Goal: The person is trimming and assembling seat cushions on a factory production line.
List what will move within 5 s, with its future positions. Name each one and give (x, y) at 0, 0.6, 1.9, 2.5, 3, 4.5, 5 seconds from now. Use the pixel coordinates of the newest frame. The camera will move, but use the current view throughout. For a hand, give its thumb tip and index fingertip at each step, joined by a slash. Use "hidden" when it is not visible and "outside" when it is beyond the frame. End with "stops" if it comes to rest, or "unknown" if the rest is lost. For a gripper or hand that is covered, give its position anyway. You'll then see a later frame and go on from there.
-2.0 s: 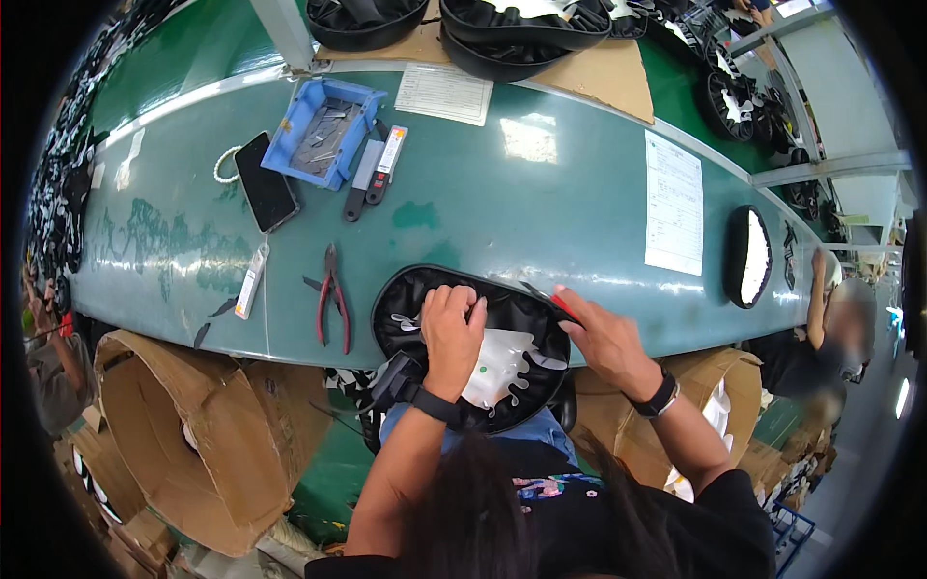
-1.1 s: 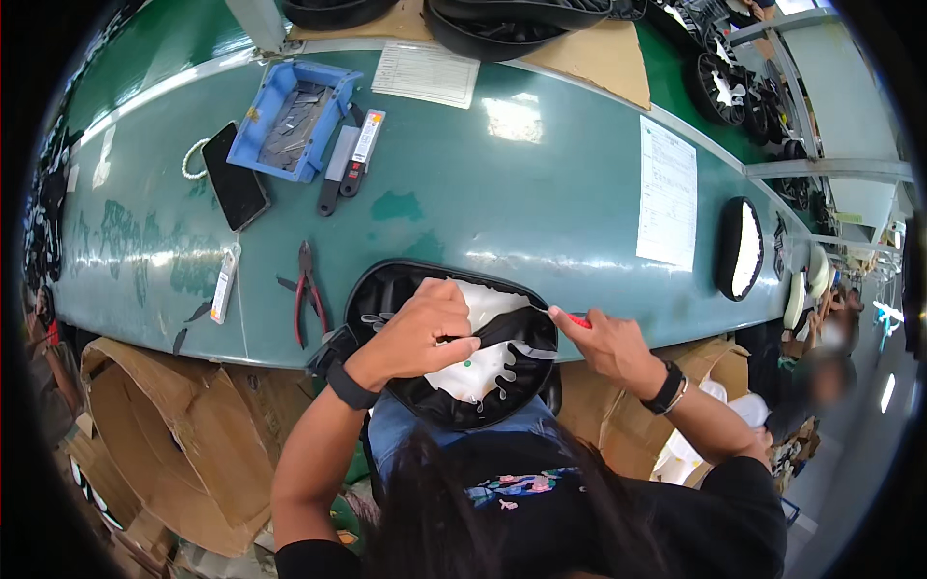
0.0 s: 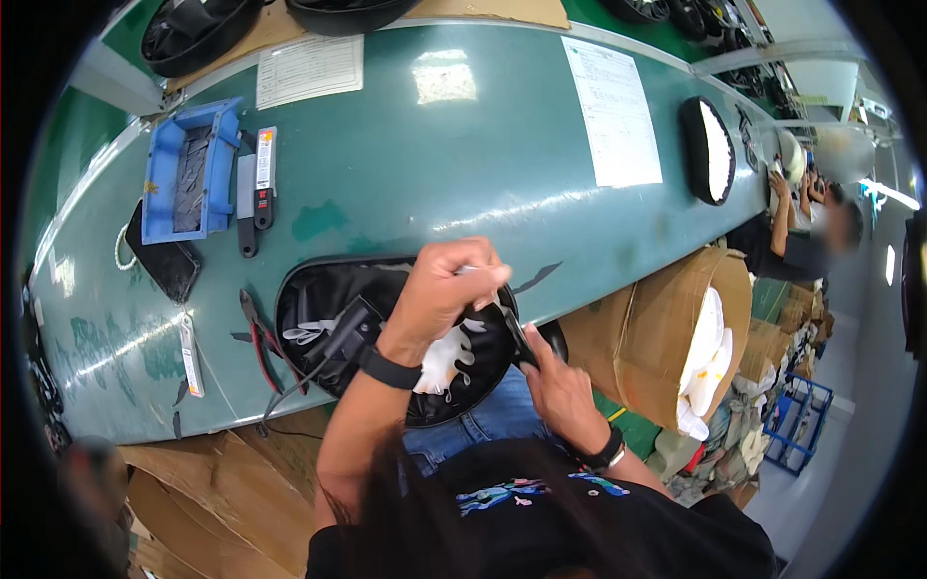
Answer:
red utility knife: (521, 342) (511, 346) (518, 285) (501, 404) (425, 222) (527, 337) (522, 244)
black seat cushion with white base: (398, 342) (395, 321) (418, 319) (404, 308) (394, 326) (411, 284) (436, 321)
left hand: (517, 281)/(488, 296) (471, 212)/(455, 229) (454, 277)/(434, 273) (193, 270)/(207, 285) (432, 329)/(423, 315) (471, 202)/(446, 213) (466, 256)/(451, 247)
right hand: (525, 368)/(534, 321) (514, 374)/(526, 326) (535, 313)/(516, 267) (511, 422)/(515, 381) (447, 267)/(433, 192) (526, 357)/(537, 311) (538, 257)/(499, 226)

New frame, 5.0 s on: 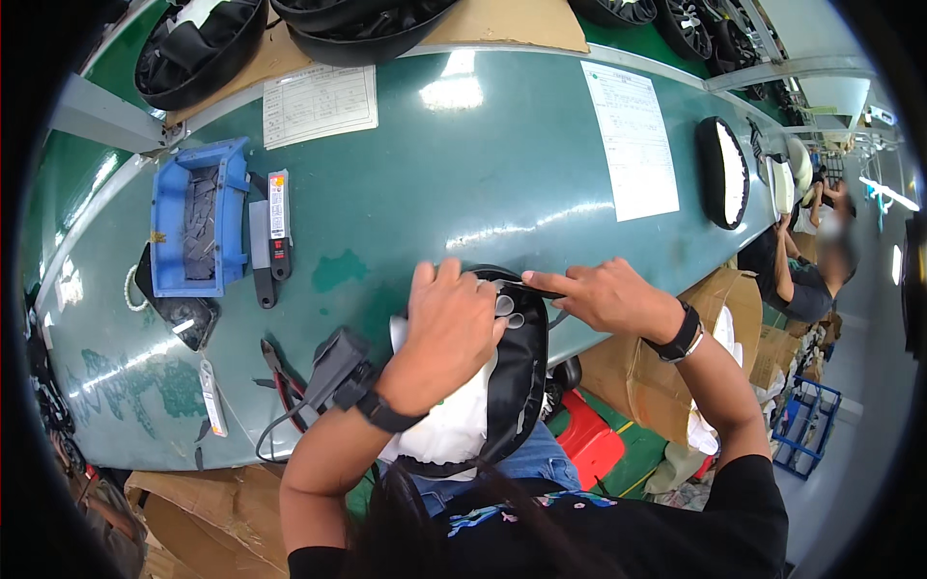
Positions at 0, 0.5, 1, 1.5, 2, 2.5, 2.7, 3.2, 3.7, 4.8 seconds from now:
red utility knife: (547, 291) (557, 338) (558, 336) (558, 341) (486, 306) hidden hidden (878, 398) (601, 70) (657, 254)
black seat cushion with white base: (466, 373) (472, 360) (457, 349) (436, 357) (415, 399) (433, 337) (422, 334) (213, 550) hidden hidden
black seat cushion with white base: (616, 7) (616, 7) (616, 7) (616, 7) (616, 7) (616, 7) (616, 7) (616, 7) (616, 7) (454, 331)
left hand: (494, 309)/(480, 300) (491, 320)/(469, 323) (444, 326)/(400, 319) (409, 345)/(378, 340) (318, 395)/(344, 405) (368, 405)/(352, 393) (353, 391)/(352, 385) (237, 550)/(236, 528) (254, 457)/(268, 448) (378, 324)/(388, 303)
right hand: (562, 302)/(526, 274) (568, 360)/(563, 310) (561, 366)/(553, 318) (549, 368)/(556, 316) (511, 334)/(484, 290) (806, 531)/(777, 564) unknown

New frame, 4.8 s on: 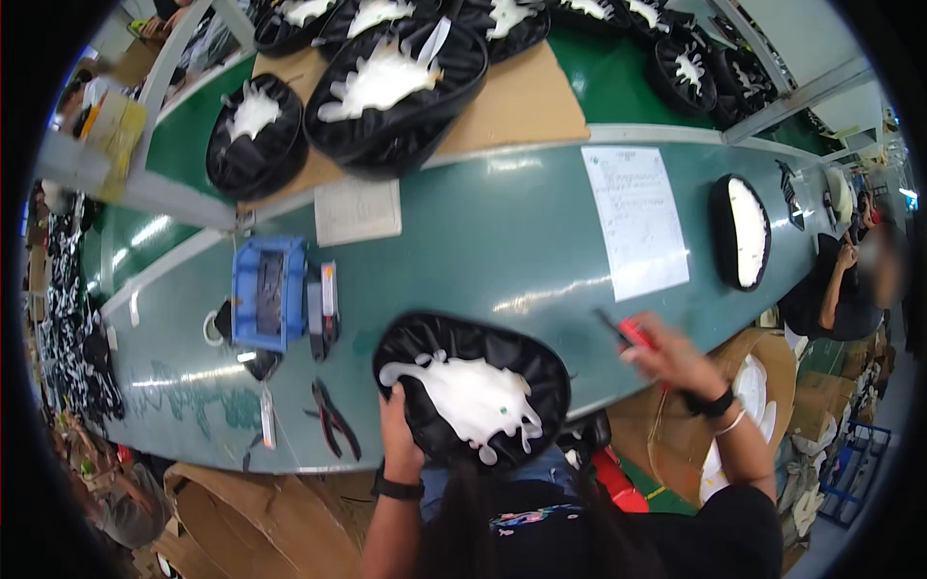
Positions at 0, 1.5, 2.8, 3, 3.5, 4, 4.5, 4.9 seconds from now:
red utility knife: (632, 334) (534, 386) (554, 382) (558, 397) (552, 408) (548, 420) (534, 434) (515, 385)
black seat cushion with white base: (472, 391) (486, 407) (474, 411) (472, 414) (466, 408) (447, 404) (447, 388) (473, 434)
left hand: (397, 382)/(409, 366) (480, 398)/(474, 391) (524, 423)/(498, 421) (475, 412)/(447, 411) (518, 393)/(503, 392) (527, 406)/(514, 397) (481, 361)/(452, 359) (449, 421)/(426, 421)
right hand: (626, 358)/(626, 334) (550, 401)/(523, 379) (566, 392)/(532, 374) (572, 417)/(548, 387) (557, 434)/(560, 395) (547, 437)/(556, 401) (533, 457)/(544, 424) (538, 399)/(509, 374)

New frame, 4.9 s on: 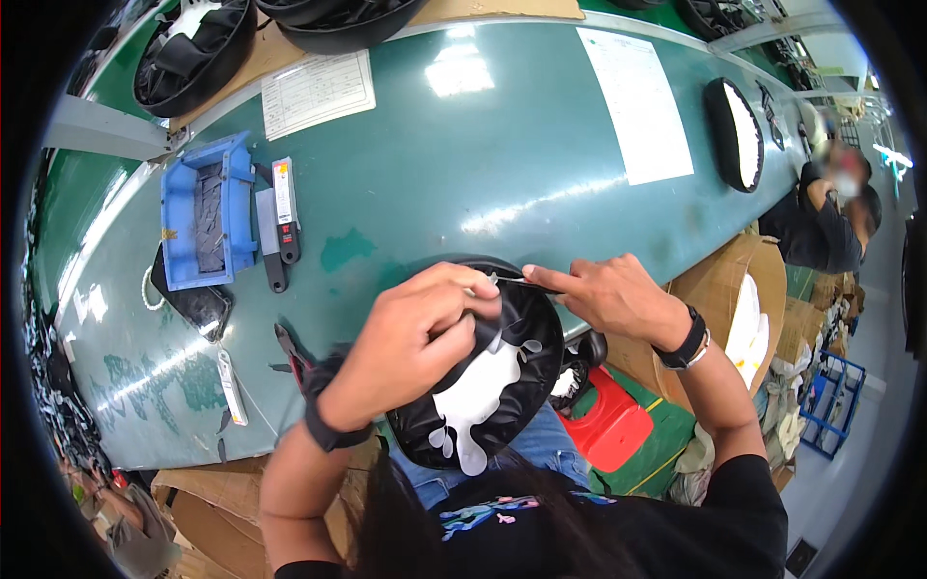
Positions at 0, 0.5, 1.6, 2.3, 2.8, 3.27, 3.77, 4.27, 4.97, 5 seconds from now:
red utility knife: (539, 284) (571, 327) (423, 227) (592, 310) (528, 321) (543, 355) (565, 344) (563, 339) (567, 260) (565, 262)
black seat cushion with white base: (472, 362) (466, 343) (459, 357) (457, 352) (438, 349) (424, 326) (438, 294) (444, 279) (485, 346) (485, 345)
left hand: (475, 336)/(444, 343) (417, 287)/(376, 300) (391, 365)/(373, 377) (536, 322)/(527, 317) (505, 332)/(478, 337) (494, 339)/(473, 329) (462, 280)/(441, 291) (527, 270)/(489, 272) (495, 276)/(491, 259) (495, 273)/(482, 264)
right hand: (567, 299)/(531, 270) (583, 355)/(564, 306) (441, 282)/(425, 219) (592, 333)/(593, 283) (551, 353)/(536, 301) (560, 380)/(541, 342) (570, 365)/(568, 318) (560, 365)/(574, 315) (572, 279)/(535, 249) (574, 285)/(538, 253)

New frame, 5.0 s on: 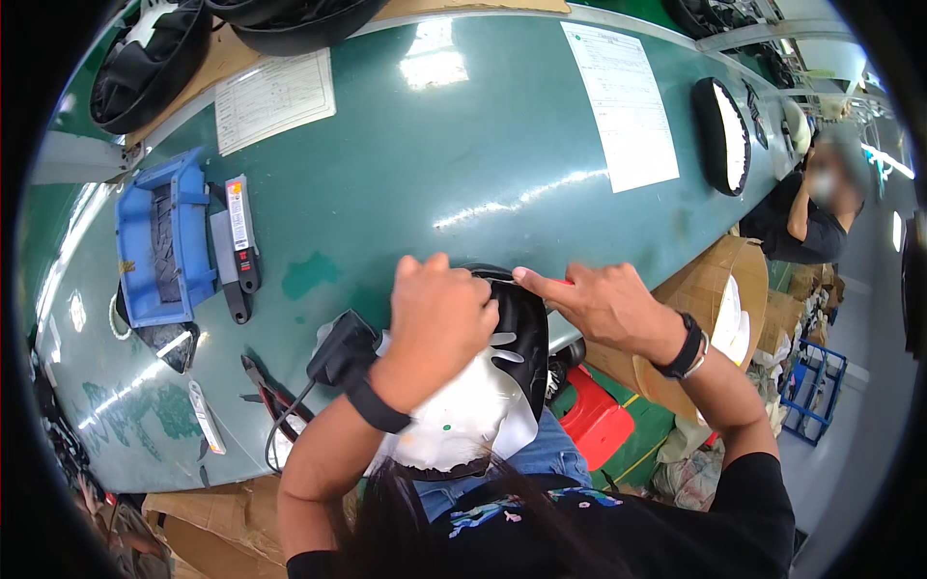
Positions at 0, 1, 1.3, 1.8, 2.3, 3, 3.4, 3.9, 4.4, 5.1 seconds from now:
red utility knife: (550, 282) (547, 346) (709, 192) outside (595, 59) (560, 297) (567, 322) (574, 329) (586, 353) (562, 317)
black seat cushion with white base: (466, 373) (447, 358) (643, 201) (694, 138) stops
black seat cushion with white base: hidden outside outside outside outside (479, 376) (467, 373) (471, 378) (475, 405) (439, 359)
left hand: (475, 297)/(462, 287) (266, 486)/(258, 491) (387, 394)/(376, 384) (504, 266)/(484, 258) (439, 199)/(424, 194) (392, 379)/(362, 362) (488, 321)/(471, 340) (494, 346)/(482, 351) (523, 379)/(486, 379) (528, 311)/(515, 307)
right hand: (560, 305)/(523, 273) (526, 349)/(546, 333) (691, 192)/(698, 182) outside (588, 35)/(584, 45) (565, 312)/(565, 284) (575, 338)/(564, 300) (592, 346)/(551, 321) (599, 367)/(569, 333) (573, 344)/(564, 298)

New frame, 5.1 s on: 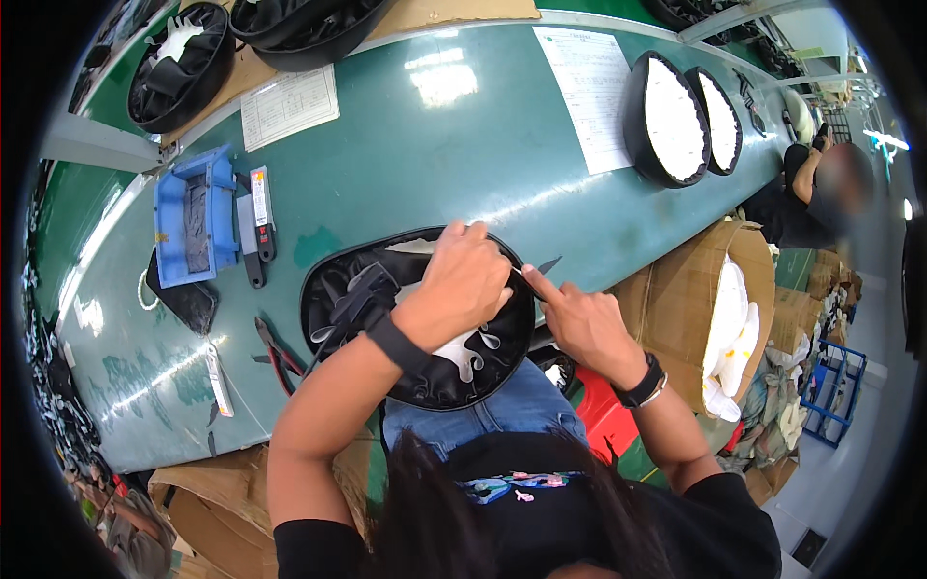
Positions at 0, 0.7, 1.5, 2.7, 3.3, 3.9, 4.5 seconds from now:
red utility knife: (536, 285) (528, 316) (502, 273) (430, 200) (539, 310) (542, 321) (514, 266)
black seat cushion with white base: (417, 318) (408, 298) (418, 331) (408, 316) (410, 308) (420, 312) (451, 335)
left hand: (499, 277)/(487, 273) (508, 283)/(492, 273) (444, 286)/(422, 291) (471, 292)/(452, 278) (441, 296)/(419, 307) (512, 314)/(493, 313) (445, 304)/(438, 292)
right hand: (548, 311)/(535, 266) (528, 339)/(538, 291) (531, 290)/(494, 266) (441, 246)/(422, 174) (547, 332)/(523, 296) (546, 352)/(544, 308) (539, 290)/(505, 257)

